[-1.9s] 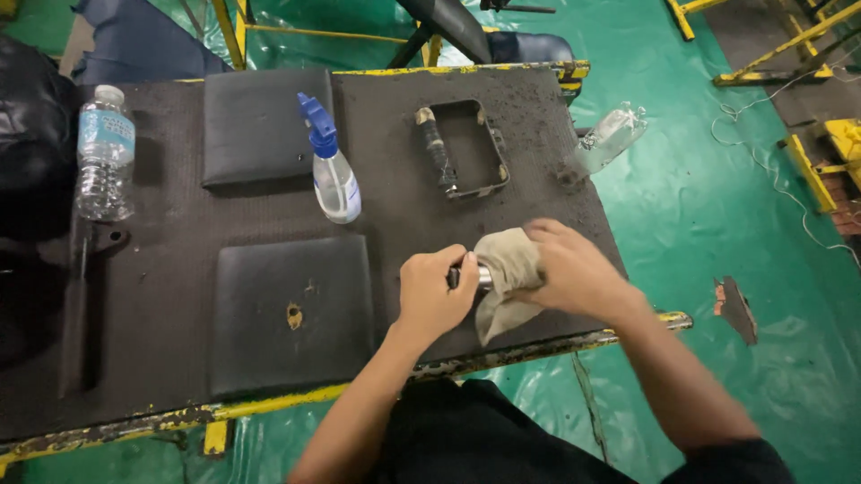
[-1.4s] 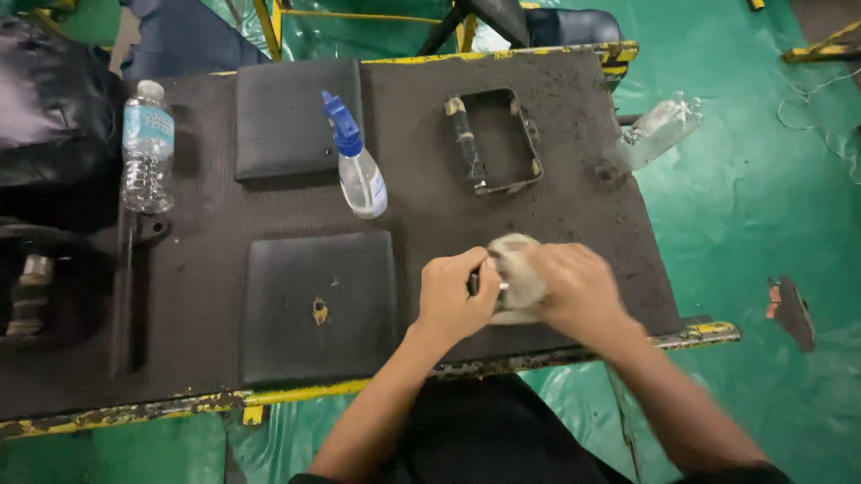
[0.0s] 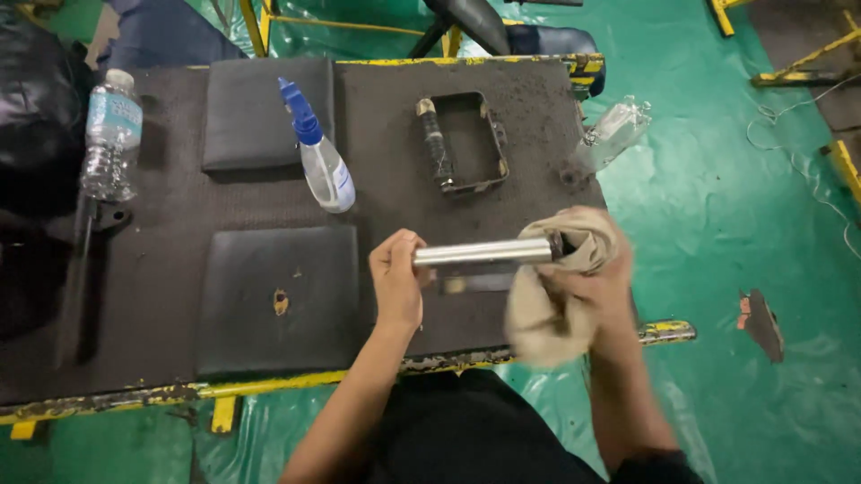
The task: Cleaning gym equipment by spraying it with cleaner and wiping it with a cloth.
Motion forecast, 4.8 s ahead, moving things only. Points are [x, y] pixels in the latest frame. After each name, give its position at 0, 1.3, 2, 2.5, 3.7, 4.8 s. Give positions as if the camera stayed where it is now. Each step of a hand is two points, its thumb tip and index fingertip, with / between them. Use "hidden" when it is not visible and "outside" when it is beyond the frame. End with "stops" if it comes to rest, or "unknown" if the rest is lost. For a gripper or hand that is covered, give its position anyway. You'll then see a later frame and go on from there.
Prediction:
beige cleaning cloth: [558, 293] [514, 301] [573, 341] [574, 329] [642, 265] [496, 265]
cable handle with chrome grip: [484, 262] [464, 294] [481, 317] [492, 300] [515, 269] [283, 304]
left hand: [406, 234]/[418, 257] [438, 268]/[434, 281] [393, 260]/[414, 278] [399, 260]/[419, 284] [436, 301]/[446, 337] [178, 349]/[216, 381]
right hand: [537, 264]/[557, 218] [535, 271]/[534, 248] [522, 344]/[537, 327] [563, 295]/[557, 266] [631, 243]/[621, 221] [381, 284]/[386, 262]

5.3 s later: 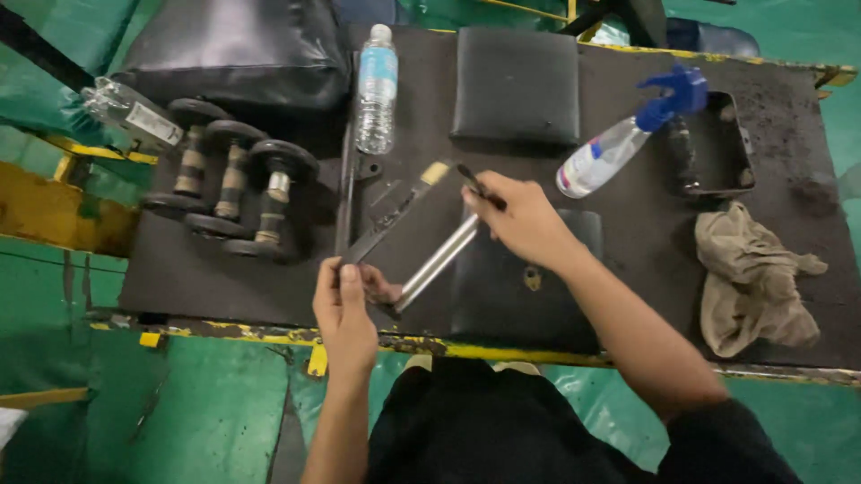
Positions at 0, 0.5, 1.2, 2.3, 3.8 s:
beige cleaning cloth: [753, 280] [753, 280] [753, 280] [753, 280] [787, 300]
cable handle with chrome grip: [417, 238] [362, 221] [342, 223] [348, 231] [348, 231]
cable handle with black taped grip: [709, 145] [709, 145] [709, 145] [709, 145] [726, 276]
left hand: [348, 268]/[364, 271] [338, 266]/[329, 261] [310, 268]/[290, 279] [413, 269]/[388, 264] [705, 323]/[693, 317]
right hand: [468, 198]/[472, 198] [387, 171]/[385, 165] [367, 174]/[384, 169] [456, 223]/[460, 202] [815, 314]/[813, 301]

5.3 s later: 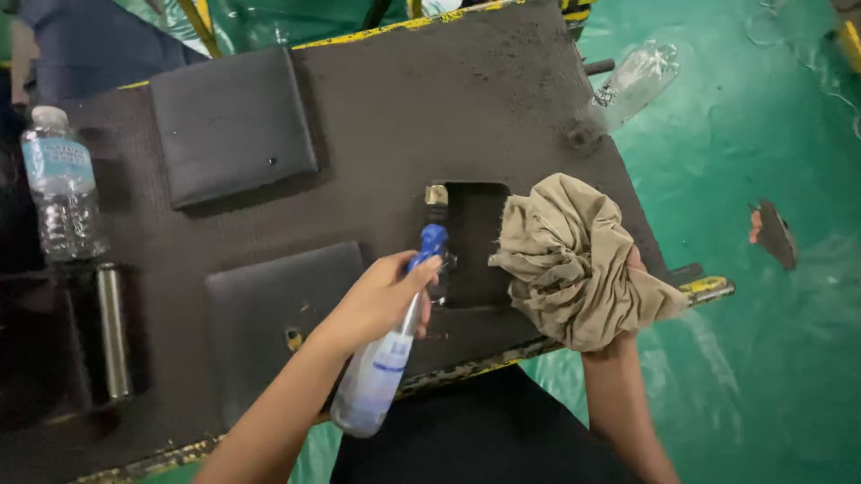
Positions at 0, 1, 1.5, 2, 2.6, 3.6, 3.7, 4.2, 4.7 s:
beige cleaning cloth: [572, 262] [641, 248] [487, 232] [401, 235] [400, 210] [470, 279] [477, 297] [536, 368] [465, 335]
cable handle with black taped grip: [468, 247] [468, 247] [468, 247] [468, 247] [466, 259] [473, 285] [470, 288] [452, 307] [432, 288]
spray bottle with blue trigger: [390, 343] [455, 287] [325, 171] [332, 181] stops
left hand: [437, 261]/[432, 283] [495, 210]/[480, 212] [349, 160]/[289, 117] [332, 244]/[255, 200] [436, 321]/[394, 261] [464, 289]/[433, 272] [471, 300]/[441, 262] [475, 309]/[443, 284] [436, 275]/[420, 291]
right hand: [569, 297]/[582, 283] [580, 270]/[592, 236] [504, 230]/[517, 203] [418, 265]/[431, 206] [431, 255]/[431, 232] [501, 269]/[459, 245] [496, 292]/[433, 255] [510, 340]/[436, 257] [461, 288]/[455, 257]

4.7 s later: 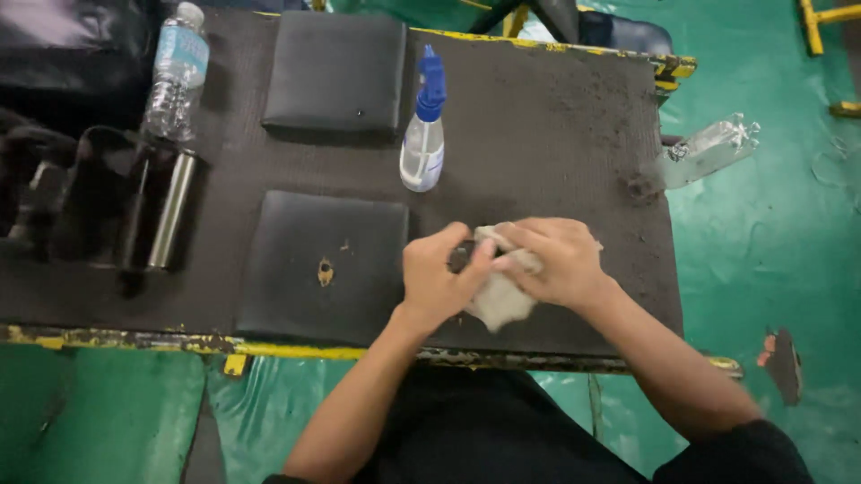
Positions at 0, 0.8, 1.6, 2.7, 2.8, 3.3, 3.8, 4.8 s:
beige cleaning cloth: [503, 285] [565, 254] [488, 265] [496, 282] [504, 276] [466, 279] [506, 277] [475, 249]
cable handle with black taped grip: [471, 255] [496, 255] [475, 248] [474, 264] [476, 263] [447, 252] [473, 263] [455, 241]
left hand: [484, 239]/[463, 250] [500, 236]/[476, 246] [484, 226]/[481, 229] [480, 241]/[483, 236] [476, 241]/[476, 239] [466, 245]/[461, 237] [467, 240]/[460, 245] [457, 218]/[459, 221]
right hand: [498, 264]/[503, 234] [604, 225]/[584, 223] [496, 261]/[486, 216] [512, 290]/[485, 231] [517, 293]/[489, 231] [473, 304]/[454, 192] [521, 277]/[499, 227] [491, 281]/[472, 205]

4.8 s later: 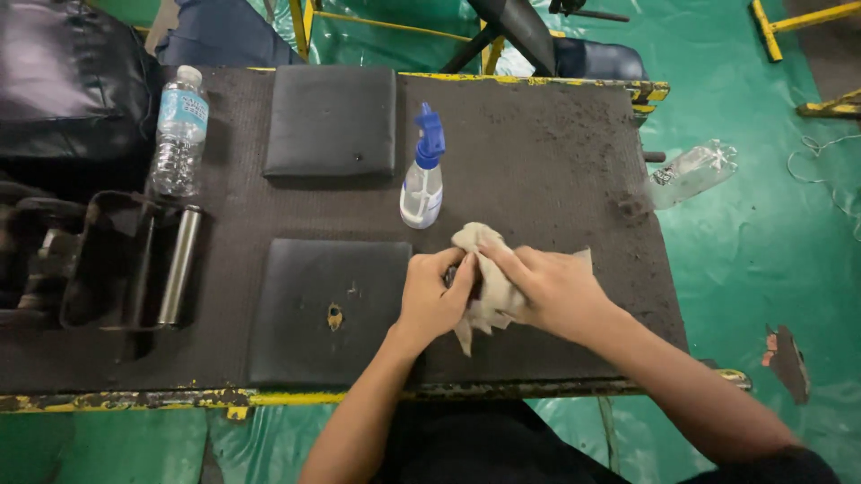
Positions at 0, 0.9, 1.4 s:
beige cleaning cloth: [490, 285] [520, 314] [534, 299]
cable handle with black taped grip: [468, 278] [502, 282] [495, 286]
left hand: [471, 259]/[472, 261] [484, 259]/[476, 279] [491, 262]/[483, 277]
right hand: [508, 314]/[483, 244] [536, 309]/[524, 263] [545, 278]/[537, 256]

